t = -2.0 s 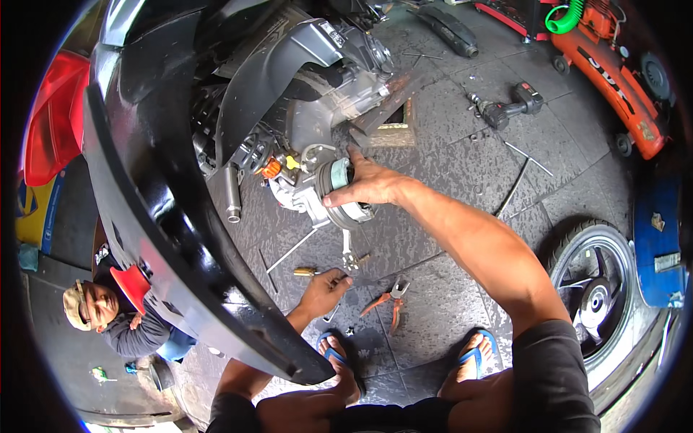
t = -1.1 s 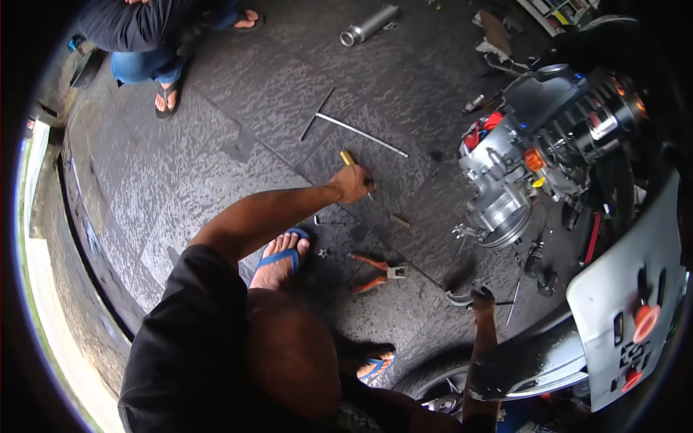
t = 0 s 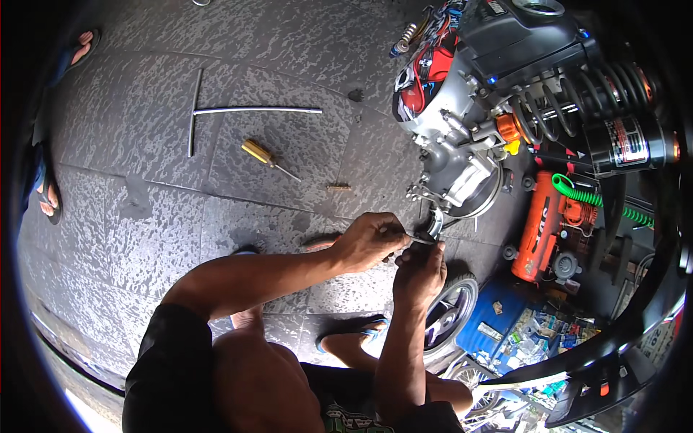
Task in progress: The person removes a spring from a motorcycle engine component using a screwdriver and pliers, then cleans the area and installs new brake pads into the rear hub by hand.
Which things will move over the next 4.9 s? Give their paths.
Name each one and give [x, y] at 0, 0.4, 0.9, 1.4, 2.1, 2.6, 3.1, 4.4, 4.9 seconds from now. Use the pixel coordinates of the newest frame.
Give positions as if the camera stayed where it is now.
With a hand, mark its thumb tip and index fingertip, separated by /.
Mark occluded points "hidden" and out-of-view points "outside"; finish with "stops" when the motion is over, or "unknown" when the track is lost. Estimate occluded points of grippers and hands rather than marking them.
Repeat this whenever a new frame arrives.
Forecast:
T-handle socket wrench: [249, 108] [249, 108] [249, 108] [249, 108] [272, 136] [315, 189] [317, 189] [284, 137] [288, 102]
L-shaped hex key: [418, 239] [426, 220] hidden hidden [428, 216] hidden hidden hidden [441, 227]
left hand: [409, 242]/[406, 242] [417, 217]/[416, 218] [363, 192]/[360, 199] [323, 153]/[322, 155] [244, 141]/[231, 132] [276, 196]/[258, 177] [275, 198]/[253, 178] [266, 140]/[250, 131] [285, 106]/[277, 94]
right hand: [443, 241]/[425, 234] [449, 218]/[435, 213] [453, 216]/[444, 214] [459, 218]/[446, 212] [449, 209]/[432, 202] [449, 211]/[435, 201] [450, 209]/[435, 201] [416, 206]/[413, 199] [446, 221]/[445, 220]

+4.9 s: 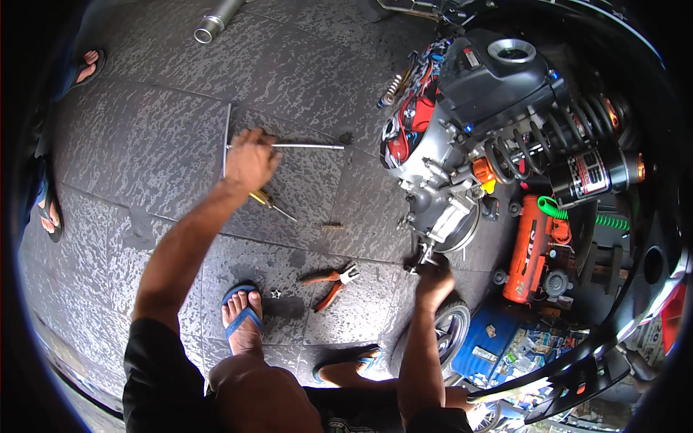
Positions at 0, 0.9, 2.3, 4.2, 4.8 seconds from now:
L-shaped hex key: [427, 259] hidden [372, 254] [416, 277] [419, 275]
left hand: [279, 149]/[272, 137] [371, 207]/[366, 211] [349, 208]/[346, 214] [437, 253]/[429, 260] [433, 249]/[429, 255]
right hand: [430, 253]/[430, 252] [416, 260]/[417, 249] [393, 253]/[393, 249] [430, 266]/[422, 260] [430, 264]/[422, 262]

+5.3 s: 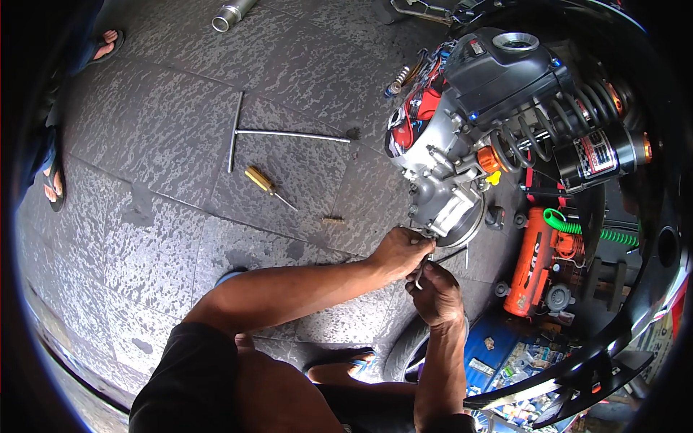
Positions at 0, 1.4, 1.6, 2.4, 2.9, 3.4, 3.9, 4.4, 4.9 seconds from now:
yellow-handled screwdriver: [272, 189] [272, 189] [272, 189] [272, 189] [275, 195] [329, 275] [362, 263] [324, 218] [311, 198]
L-shaped hex key: [420, 275] [418, 277] [404, 289] hidden hidden hidden [351, 288] stops
left hand: [437, 240]/[431, 251] [439, 248]/[428, 258] [437, 244]/[425, 252] [443, 246]/[431, 260] [431, 251]/[415, 253] [428, 260]/[421, 270] [348, 260]/[338, 251] [337, 201]/[339, 208] [343, 190]/[346, 200]
right hand: [433, 260]/[422, 257] [429, 261]/[420, 253] [410, 279]/[401, 269] [330, 255]/[341, 243] [289, 212]/[298, 210] [364, 296]/[368, 285] [403, 269]/[394, 272] [422, 234]/[433, 244] [426, 243]/[428, 229]

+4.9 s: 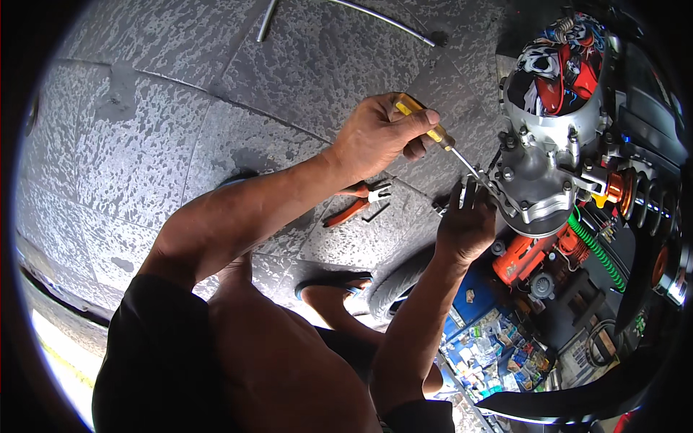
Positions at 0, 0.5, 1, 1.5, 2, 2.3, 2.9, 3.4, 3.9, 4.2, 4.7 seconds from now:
yellow-handled screwdriver: [442, 139] [460, 147] [472, 165] [475, 169] [483, 175] [497, 181] [509, 186] [513, 191] stops
orange-handled pliers: [363, 197] [363, 197] [363, 197] [363, 197] [363, 197] [363, 197] [356, 212] [450, 335] [550, 312] [561, 292] [562, 273]
left hand: [437, 113]/[430, 124] [462, 128]/[456, 137] [474, 155]/[467, 156] [470, 153]/[465, 154] [473, 154]/[470, 157] [485, 160]/[480, 163] [482, 163]/[479, 164] [484, 164]/[483, 166] [480, 160]/[476, 159] [482, 159]/[477, 161] [484, 163]/[478, 166]
right hand: [487, 204]/[494, 189] [488, 208]/[486, 194] [490, 211]/[485, 188] [489, 211]/[485, 187] [487, 213]/[482, 189] [404, 222]/[399, 219] [321, 194]/[360, 202] [375, 306]/[387, 271] [445, 229]/[418, 220] [445, 217]/[416, 213] [463, 221]/[431, 213]

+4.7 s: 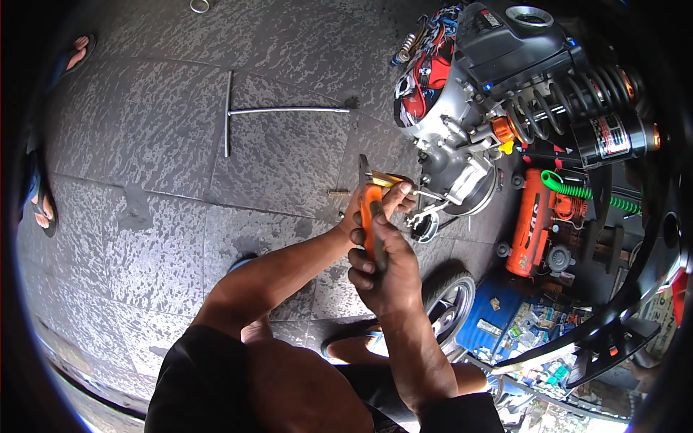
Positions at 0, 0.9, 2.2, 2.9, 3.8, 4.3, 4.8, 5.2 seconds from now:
yellow-handled screwdriver: [407, 187] [411, 188] [410, 190] [410, 189] [417, 193] [411, 193] [402, 189] [290, 192]
orange-handled pliers: [370, 200] [382, 198] [382, 203] [381, 201] [340, 299] stops
silver brake lever arm: [427, 211] [427, 211] [427, 211] [427, 211] [427, 211] [435, 205] [435, 208] [411, 223]
left hand: [408, 182]/[411, 187] [407, 182]/[410, 187] [411, 186]/[412, 187] [412, 186]/[412, 186] [416, 188]/[421, 191] [413, 186]/[416, 188] [397, 177]/[401, 182] [304, 183]/[284, 183]
right hand: [377, 221]/[363, 228] [389, 215]/[368, 216] [390, 219]/[366, 219] [387, 217]/[365, 219] [332, 310]/[347, 297] [419, 198]/[430, 201] [428, 193]/[426, 191] [412, 208]/[413, 215]

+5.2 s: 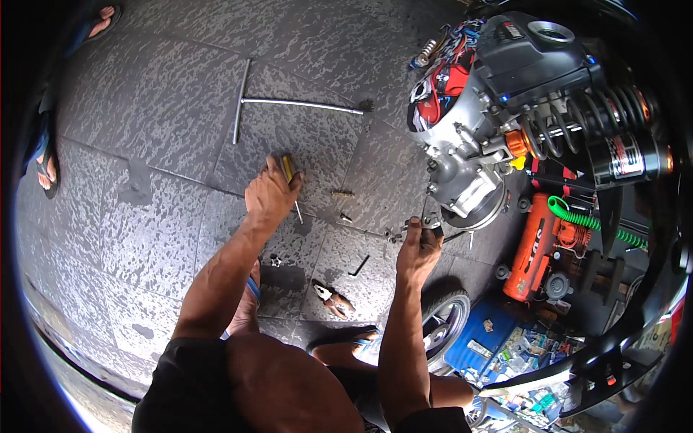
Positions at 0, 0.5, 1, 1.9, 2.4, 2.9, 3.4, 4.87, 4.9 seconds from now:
silver brake lever arm: [412, 231] [410, 241] [421, 229] [415, 214] [423, 215] [422, 205] [429, 205] stops
left hand: [308, 179]/[287, 177] [420, 259]/[419, 236] [435, 255]/[429, 218] [436, 228]/[434, 222] [444, 227]/[441, 217] [447, 230]/[442, 216] [451, 232]/[446, 220] stops
right hand: [415, 216]/[415, 224] [413, 259]/[410, 247] [457, 248]/[449, 247] [478, 232]/[470, 226] [478, 233]/[470, 225] [478, 235]/[473, 223] [484, 239]/[472, 228] [481, 232]/[474, 216] [480, 232]/[473, 215]

